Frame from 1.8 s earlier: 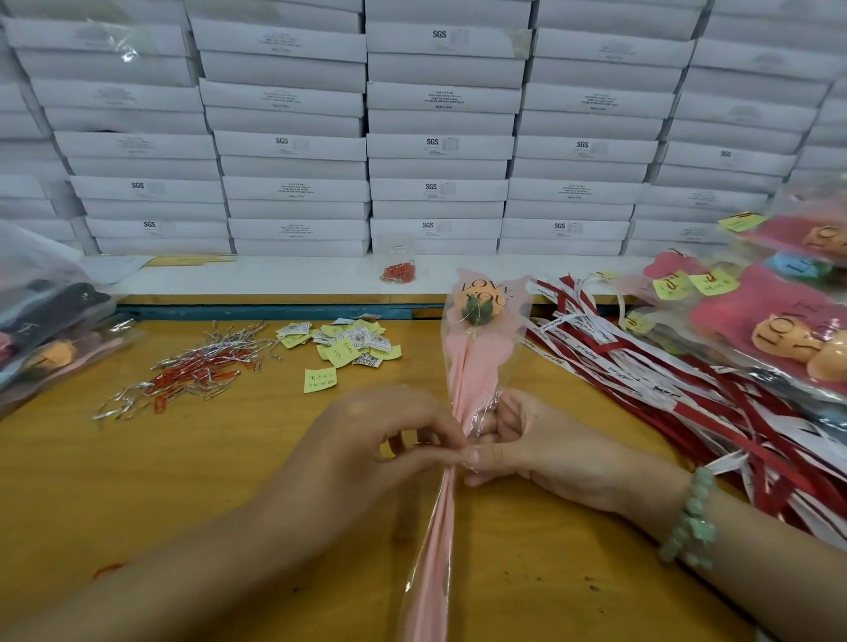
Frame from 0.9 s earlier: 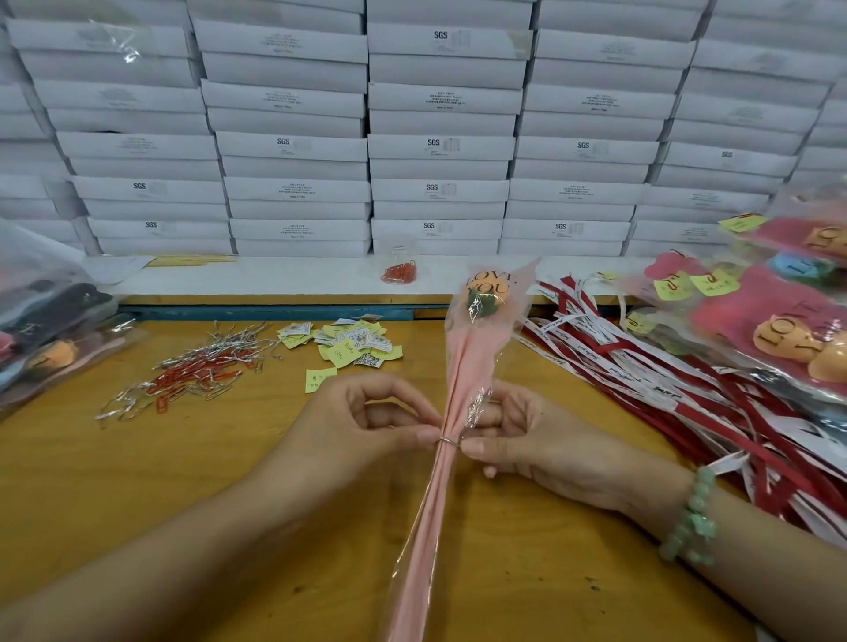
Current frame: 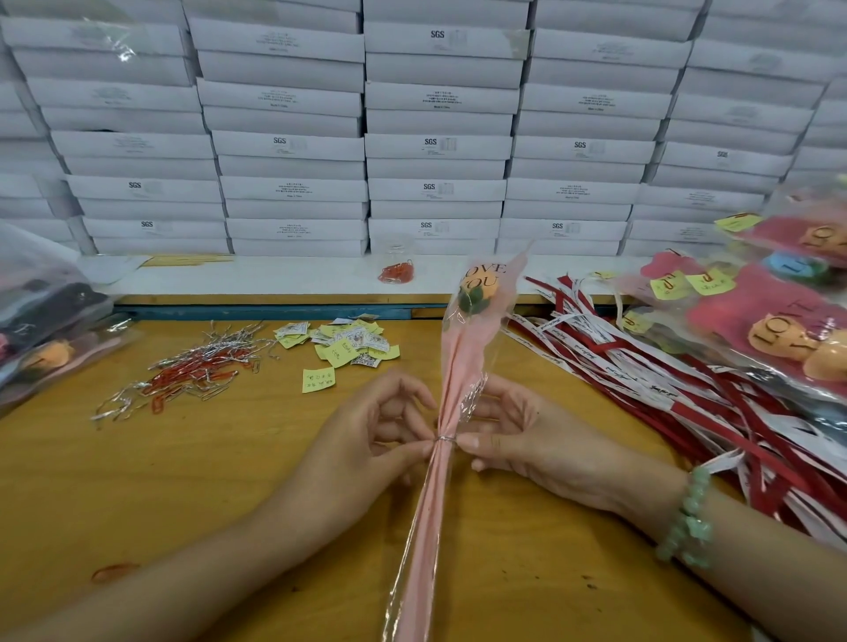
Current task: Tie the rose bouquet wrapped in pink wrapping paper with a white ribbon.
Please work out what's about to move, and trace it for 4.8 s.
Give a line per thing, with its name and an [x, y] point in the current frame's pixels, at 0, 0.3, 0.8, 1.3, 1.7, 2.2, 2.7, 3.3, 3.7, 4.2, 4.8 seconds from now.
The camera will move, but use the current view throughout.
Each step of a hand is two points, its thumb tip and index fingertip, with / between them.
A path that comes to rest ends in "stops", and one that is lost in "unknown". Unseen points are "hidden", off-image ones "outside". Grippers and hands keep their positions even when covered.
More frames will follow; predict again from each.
rose bouquet in pink wrapping: [451, 410] [448, 412] [437, 418] [433, 419] [433, 418] [433, 419] [438, 418] [444, 429] [450, 433] [454, 431] [457, 433]
white printed ribbon: hidden hidden hidden hidden hidden hidden hidden hidden [606, 372] [600, 303] [478, 449]
silver twist tie: [445, 439] [443, 443] [438, 443] [442, 444] [446, 443] [445, 446] [451, 442] [457, 463] stops
left hand: [436, 445]/[441, 410] [435, 454]/[466, 422] [427, 448]/[440, 445] [425, 445]/[439, 440] [426, 447]/[439, 442] [427, 447]/[440, 444] [436, 444]/[444, 443] [440, 466]/[452, 468] [445, 480]/[463, 471] [443, 481]/[471, 464] [438, 474]/[441, 461]
right hand: [457, 445]/[434, 386] [453, 448]/[432, 396] [438, 453]/[449, 436] [442, 441]/[442, 436] [452, 451]/[442, 438] [453, 453]/[445, 441] [445, 433]/[448, 453] [556, 363]/[555, 362] [595, 359]/[605, 364] [599, 291]/[597, 305] [478, 446]/[465, 453]

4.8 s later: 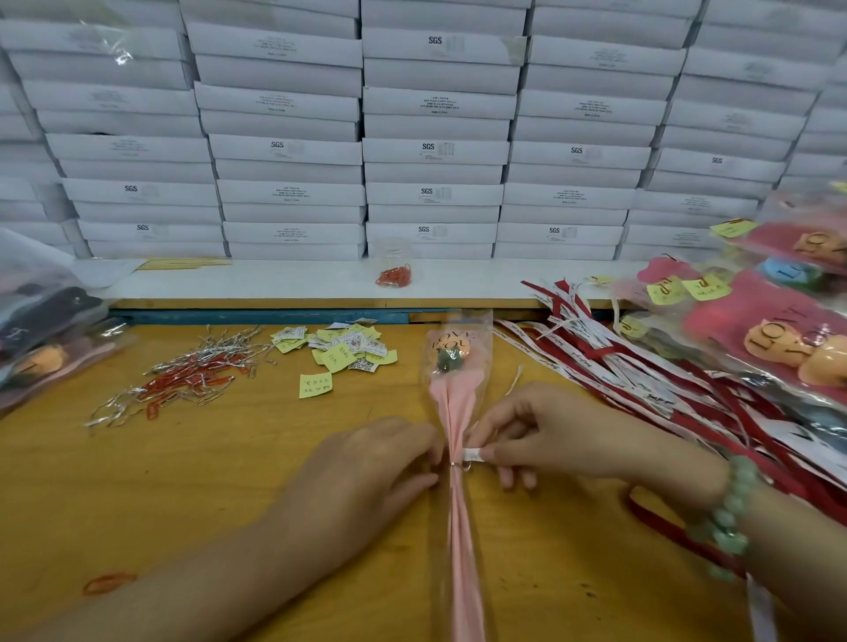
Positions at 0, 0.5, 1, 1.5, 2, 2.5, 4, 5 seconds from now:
rose bouquet in pink wrapping: [455, 439] [446, 431] [452, 428] [411, 474] stops
white printed ribbon: [476, 455] [457, 464] [468, 456] [470, 460] [477, 461] [486, 461] [438, 400] [442, 420]
left hand: [436, 480]/[439, 467] [424, 479]/[432, 464] [438, 477]/[449, 468] [421, 411]/[427, 391] [399, 387]/[433, 357] [411, 387]/[440, 341] [431, 411]/[455, 391] [434, 422]/[436, 410]
right hand: [476, 453]/[463, 459] [450, 470]/[446, 486] [447, 475]/[462, 497] [504, 440]/[525, 469] [542, 407]/[553, 416] [551, 424]/[537, 460] [477, 369]/[469, 385] [434, 479]/[431, 479]

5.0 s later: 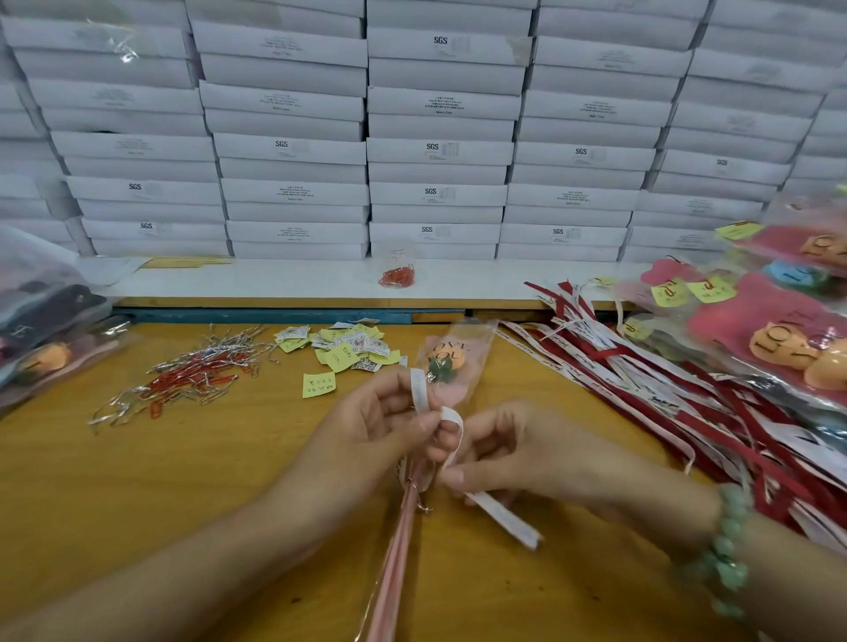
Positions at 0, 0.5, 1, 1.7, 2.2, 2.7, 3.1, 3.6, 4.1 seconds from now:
white printed ribbon: [447, 421] [454, 427] [457, 432] [451, 426] [458, 435] [456, 435] [449, 430] [450, 433] [456, 447]
left hand: [439, 423]/[441, 411] [449, 431]/[455, 417] [461, 436]/[469, 422] [448, 430]/[458, 419] [456, 439]/[466, 426] [450, 438]/[463, 423] [442, 434]/[452, 423] [451, 434]/[458, 427] [434, 431]/[443, 438]
right hand: [439, 480]/[435, 480] [429, 469]/[434, 447] [427, 470]/[423, 465] [428, 452]/[449, 446] [444, 446]/[470, 444] [444, 445]/[463, 434] [439, 452]/[435, 423] [452, 454]/[452, 416] [482, 409]/[517, 445]

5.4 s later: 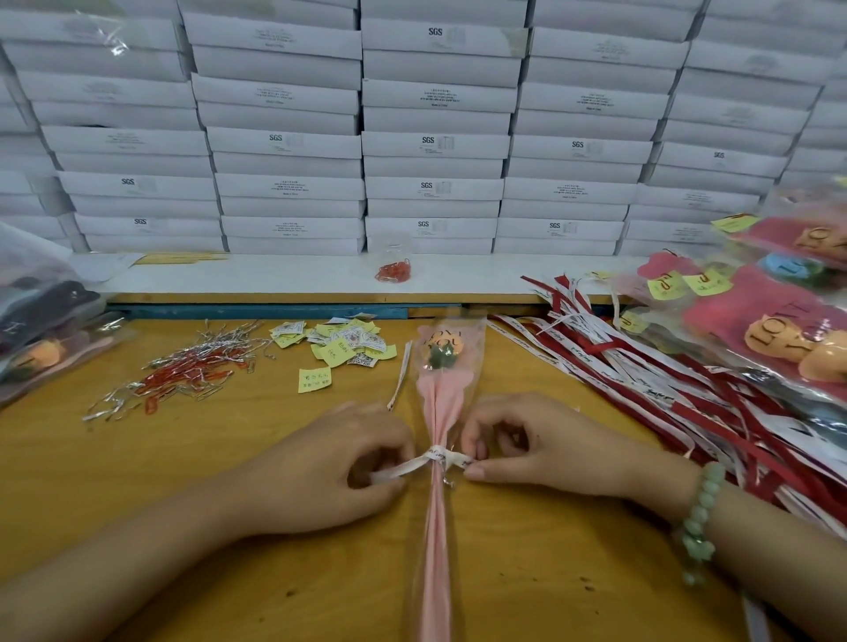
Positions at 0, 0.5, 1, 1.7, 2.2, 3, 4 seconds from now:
white printed ribbon: [438, 455] [447, 454] [447, 450] [446, 449] [443, 451] [425, 449] [433, 439]
left hand: [415, 479]/[406, 479] [438, 427]/[458, 417] [443, 438]/[461, 454] [431, 440]/[451, 458] [427, 447]/[431, 476] [439, 432]/[433, 467] [428, 434]/[429, 430]
right hand: [462, 474]/[463, 464] [469, 479]/[475, 478] [453, 454]/[456, 467] [448, 438]/[448, 457] [471, 384]/[432, 429] [450, 417]/[416, 397] [449, 424]/[452, 427]

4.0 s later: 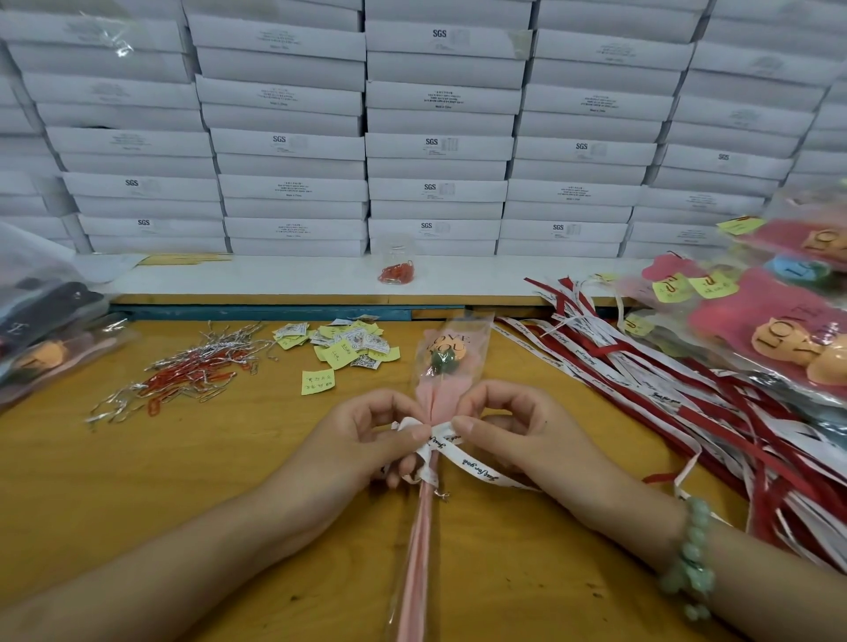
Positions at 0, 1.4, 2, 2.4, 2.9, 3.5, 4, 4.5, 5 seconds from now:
white printed ribbon: [438, 442] [454, 455] [456, 449] [460, 452] [458, 457] [457, 454] [460, 456] [466, 453] [484, 458]
left hand: [433, 437]/[434, 434] [446, 464]/[449, 454] [449, 469]/[450, 457] [446, 471]/[449, 461] [442, 466]/[447, 460] [439, 463]/[450, 460] [439, 466]/[451, 461] [441, 467]/[453, 468] [458, 485]/[459, 493]
right hand: [454, 427]/[458, 430] [445, 453]/[443, 438] [453, 434]/[457, 414] [455, 437]/[459, 413] [449, 439]/[459, 418] [454, 438]/[440, 424] [453, 444]/[450, 424] [469, 427]/[456, 428] [509, 425]/[501, 433]

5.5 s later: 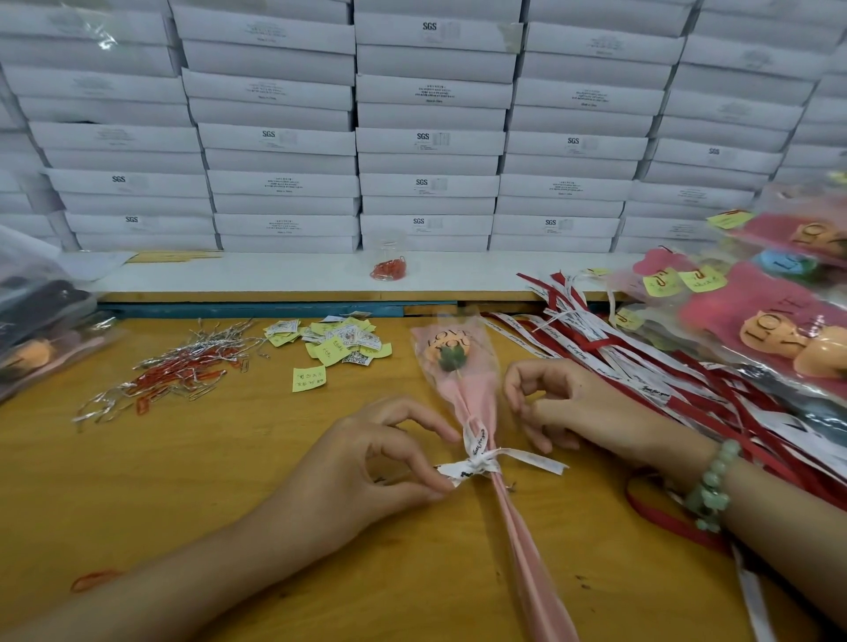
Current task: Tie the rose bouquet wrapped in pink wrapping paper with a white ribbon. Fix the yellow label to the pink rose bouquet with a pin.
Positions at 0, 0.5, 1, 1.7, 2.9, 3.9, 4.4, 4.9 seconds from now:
rose bouquet in pink wrapping: [484, 447] [484, 447] [484, 447] [473, 443] [392, 549] [391, 538] [361, 533] [361, 533]
white printed ribbon: [480, 459] [482, 457] [488, 459] [465, 473] hidden hidden hidden hidden
yellow label: [308, 379] [308, 379] [308, 379] [308, 379] [303, 383] [306, 377] [330, 370] [373, 373]
left hand: [457, 494]/[457, 498] [455, 497]/[457, 501] [460, 516]/[460, 514] [255, 309]/[283, 304] [291, 378]/[304, 373] [315, 382]/[305, 353] [327, 381]/[334, 343] [258, 315]/[271, 305]
right hand: [518, 414]/[514, 416] [486, 420]/[490, 427] [510, 405]/[522, 421] [488, 394]/[459, 391] [488, 365]/[472, 414] [422, 346]/[411, 380] [362, 354]/[362, 356] [385, 358]/[390, 380]

